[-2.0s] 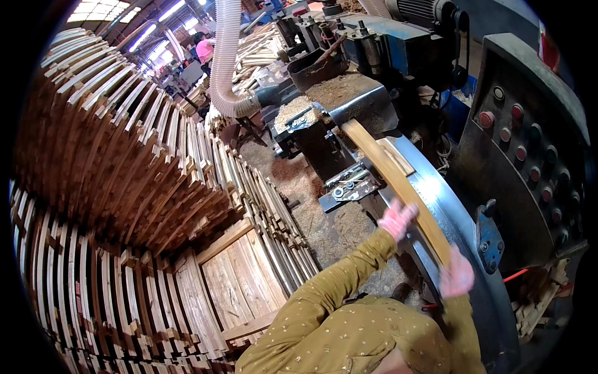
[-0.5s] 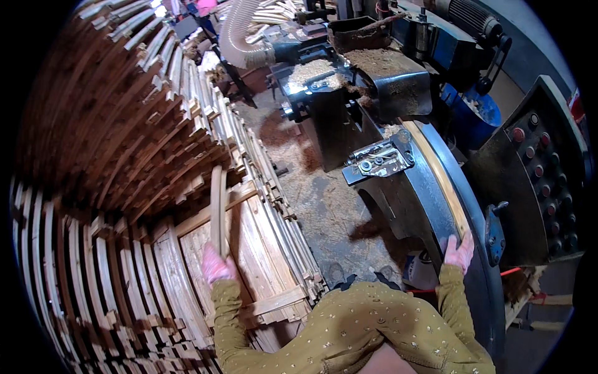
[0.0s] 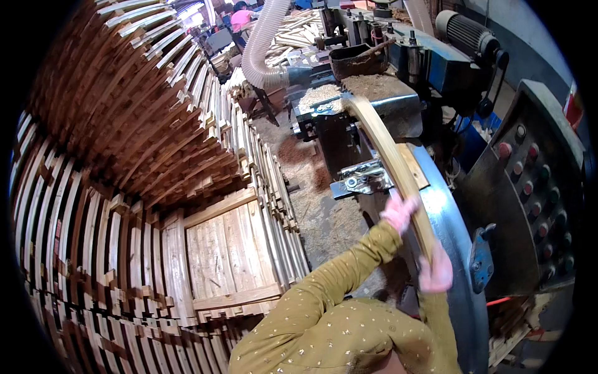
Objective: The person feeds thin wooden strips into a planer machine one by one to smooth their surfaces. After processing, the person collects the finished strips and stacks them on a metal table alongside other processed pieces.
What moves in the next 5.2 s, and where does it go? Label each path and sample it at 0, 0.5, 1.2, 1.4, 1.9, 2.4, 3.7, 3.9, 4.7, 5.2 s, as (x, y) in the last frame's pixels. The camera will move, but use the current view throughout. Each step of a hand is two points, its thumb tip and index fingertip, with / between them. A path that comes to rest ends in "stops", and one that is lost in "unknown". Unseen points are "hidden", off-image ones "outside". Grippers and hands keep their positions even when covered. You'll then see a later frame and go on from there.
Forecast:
curved wooden strip: (393, 172) (432, 192) (422, 161) hidden hidden hidden hidden hidden hidden hidden
curved pale wooden strip: (400, 170) (449, 165) (454, 270) (431, 203) (416, 170) hidden hidden hidden hidden hidden
curved pale wooden strip: hidden hidden (182, 260) (188, 253) (217, 252) (312, 138) (454, 278) (436, 216) (427, 164) hidden
curved wooden strip: hidden hidden hidden hidden hidden hidden hidden (188, 258) (263, 219) (445, 261)
curved pale wooden strip: hidden hidden hidden hidden hidden hidden hidden (192, 255) (276, 218) (455, 259)
left hand: (416, 198)/(410, 191) (320, 223)/(319, 215) (186, 269)/(178, 264) (188, 260)/(181, 256) (222, 255)/(208, 254) (330, 184)/(338, 184) (176, 270)/(169, 263) (188, 261)/(179, 256) (291, 231)/(281, 223) (405, 264)/(401, 249)
right hand: (420, 265)/(436, 245) (456, 259)/(459, 248) (456, 338)/(477, 340) (440, 259)/(464, 256) (420, 235)/(439, 220) (366, 249)/(378, 222) (458, 345)/(473, 351) (454, 287)/(474, 293) (363, 284)/(374, 253) (457, 328)/(469, 316)

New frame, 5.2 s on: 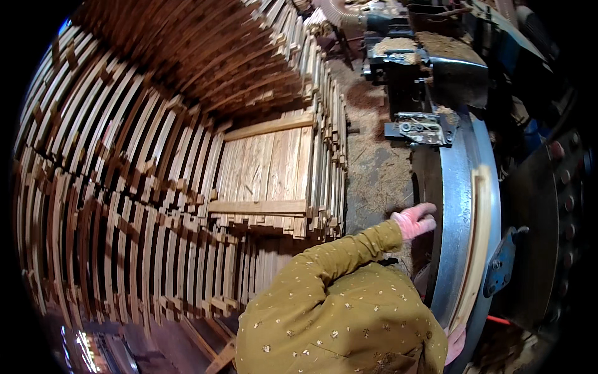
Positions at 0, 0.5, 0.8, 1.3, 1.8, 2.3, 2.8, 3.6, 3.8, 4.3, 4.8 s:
curved wooden strip: (470, 248) (486, 163) (486, 147) hidden hidden hidden hidden hidden hidden hidden hidden
curved pale wooden strip: (479, 245) (486, 118) (476, 258) (481, 172) (472, 135) hidden hidden hidden hidden hidden hidden
curved wooden strip: hidden hidden hidden (221, 171) (227, 170) (392, 93) (471, 173) (465, 117) hidden hidden hidden
curved pale wooden strip: hidden hidden hidden (224, 166) (231, 165) (401, 87) (503, 164) (471, 213) (472, 167) (485, 143) hidden
tan wooden strip: (268, 127) (268, 127) (268, 127) (268, 127) (268, 127) (268, 127) (268, 127) (287, 134) (293, 109) (422, 60) (492, 249)
thin wooden strip: hidden hidden hidden hidden hidden hidden hidden (283, 146) (289, 122) (383, 69) (469, 239)
left hand: (431, 225)/(432, 209) (249, 171)/(239, 165) (215, 178)/(206, 169) (220, 171)/(211, 164) (240, 179)/(228, 171) (423, 143)/(418, 137) (388, 182)/(389, 169) (298, 143)/(302, 135) (295, 119)/(299, 111) (374, 32)/(383, 23) (473, 202)/(468, 206)
right hand: (453, 323)/(469, 317) (479, 207)/(496, 199) (446, 342)/(464, 348) (476, 232)/(494, 237) (447, 189)/(463, 179) (416, 210)/(431, 193) (474, 248)/(493, 245) (449, 292)/(465, 285) (467, 224)/(480, 212) (451, 196)/(477, 171) (444, 335)/(461, 331)

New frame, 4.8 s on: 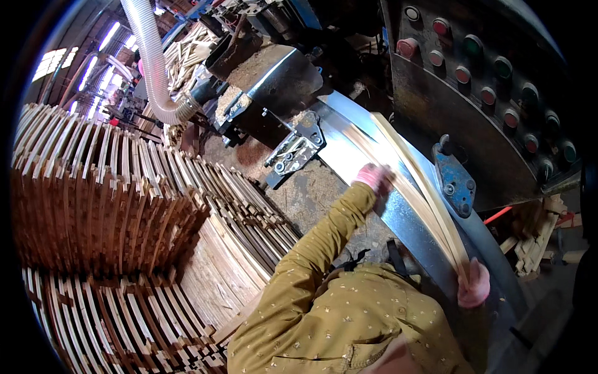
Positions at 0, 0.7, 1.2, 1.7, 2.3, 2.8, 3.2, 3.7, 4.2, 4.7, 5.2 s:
tan wooden strip: (427, 192) (318, 122) (380, 177) (349, 127) (280, 137) hidden hidden hidden hidden hidden hidden
thin wooden strip: (406, 194) (357, 139) (312, 112) hidden hidden hidden hidden hidden hidden hidden hidden
curved wooden strip: hidden (243, 319) (255, 333) (280, 354) (213, 212) (378, 166) (352, 138) (325, 112) hidden hidden hidden
curved tan wooden strip: (238, 320) (239, 317) (252, 329) (277, 351) (201, 214) (407, 155) (308, 103) (415, 206) (356, 140) hidden hidden
curved wooden strip: hidden hidden hidden hidden hidden hidden (231, 252) (233, 260) (175, 247) (363, 164) (349, 144)
curved tan wooden strip: hidden hidden hidden hidden hidden hidden (236, 248) (239, 257) (176, 237) (368, 159) (359, 105)
left hand: (384, 162)/(383, 169) (235, 301)/(223, 306) (251, 322)/(245, 329) (292, 343)/(288, 351) (300, 240)/(284, 215) (378, 220)/(368, 199) (260, 258)/(234, 258) (261, 281)/(240, 275) (202, 235)/(182, 235) (390, 190)/(376, 171) (283, 239)/(263, 232)
right hand: (462, 275)/(473, 258) (391, 186)/(397, 163) (455, 245)/(452, 224) (403, 157)/(389, 139) (356, 253)/(345, 239) (455, 254)/(466, 236) (384, 169)/(386, 145) (460, 281)/(468, 266) (402, 184)/(399, 169) (425, 242)/(431, 219) (410, 189)/(417, 168)

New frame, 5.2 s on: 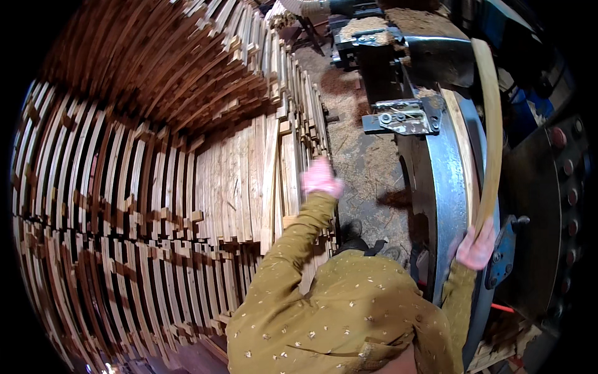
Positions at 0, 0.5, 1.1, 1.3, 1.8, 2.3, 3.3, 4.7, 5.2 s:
curved tan wooden strip: (492, 133) (465, 171) (472, 144) (482, 146) (465, 106) hidden hidden hidden hidden
wide tan wooden strip: (270, 182) (273, 180) (328, 58) (484, 42) (464, 274) (467, 114) (482, 161) hidden hidden
left hand: (337, 182)/(323, 162) (279, 191)/(268, 179) (334, 97)/(328, 63) (477, 130)/(461, 86) (447, 241)/(448, 236) (462, 236)/(489, 258) (458, 307)/(501, 313) outside outside
right hand: (475, 231)/(491, 220) (459, 267)/(475, 256) (472, 204)/(483, 194) (457, 206)/(479, 185) (442, 335)/(456, 332) (465, 194)/(483, 181) (445, 203)/(464, 197) (298, 349)/(297, 344) outside

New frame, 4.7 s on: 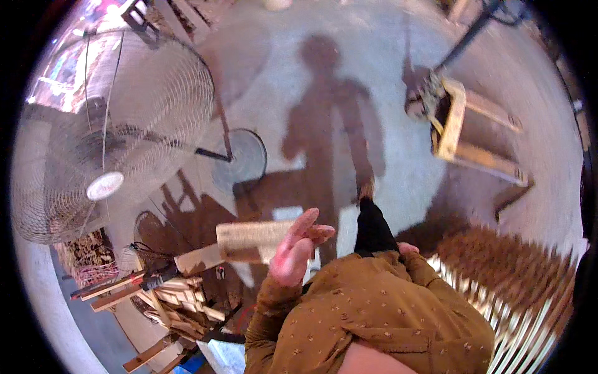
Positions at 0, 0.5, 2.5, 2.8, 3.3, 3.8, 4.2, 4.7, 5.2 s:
left hand: (306, 245)/(311, 214) (302, 191)/(298, 193) (89, 205)/(92, 201) (75, 234)/(77, 231) (79, 294)/(79, 290) (96, 324)/(97, 323) (127, 363)/(127, 361) outside outside
right hand: (391, 247)/(394, 244) (385, 104)/(388, 100) (80, 195)/(78, 205) (67, 227)/(71, 236) (69, 280)/(75, 286) (93, 319)/(97, 323) (114, 351)/(116, 351) outside outside

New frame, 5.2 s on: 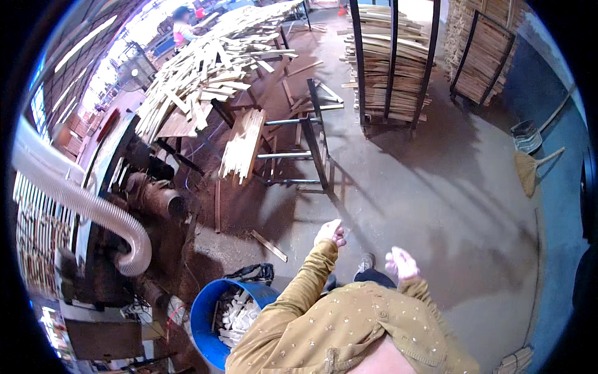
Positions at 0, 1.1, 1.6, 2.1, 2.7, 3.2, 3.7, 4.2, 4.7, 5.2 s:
brown-streaked wooden strip: hidden (274, 47) (276, 60) (264, 54) (213, 44) (272, 12) (292, 13) (281, 10) (273, 11) (261, 16)
left hand: (338, 219)/(339, 224) (300, 59)/(300, 64) (267, 66)/(271, 70) (256, 65)/(255, 69) (218, 50)/(216, 52) (272, 22)/(269, 24) (286, 44)/(274, 44) (266, 28)/(260, 30) (250, 24)/(241, 24) (260, 15)/(253, 16)
right hand: (394, 255)/(392, 251) (374, 74)/(374, 73) (341, 63)/(344, 65) (314, 43)/(315, 45) (330, 41)/(332, 45) (287, 21)/(284, 22) (299, 25)/(302, 22) (291, 17)/(290, 15) (286, 13)/(282, 13) (275, 18)/(271, 21)

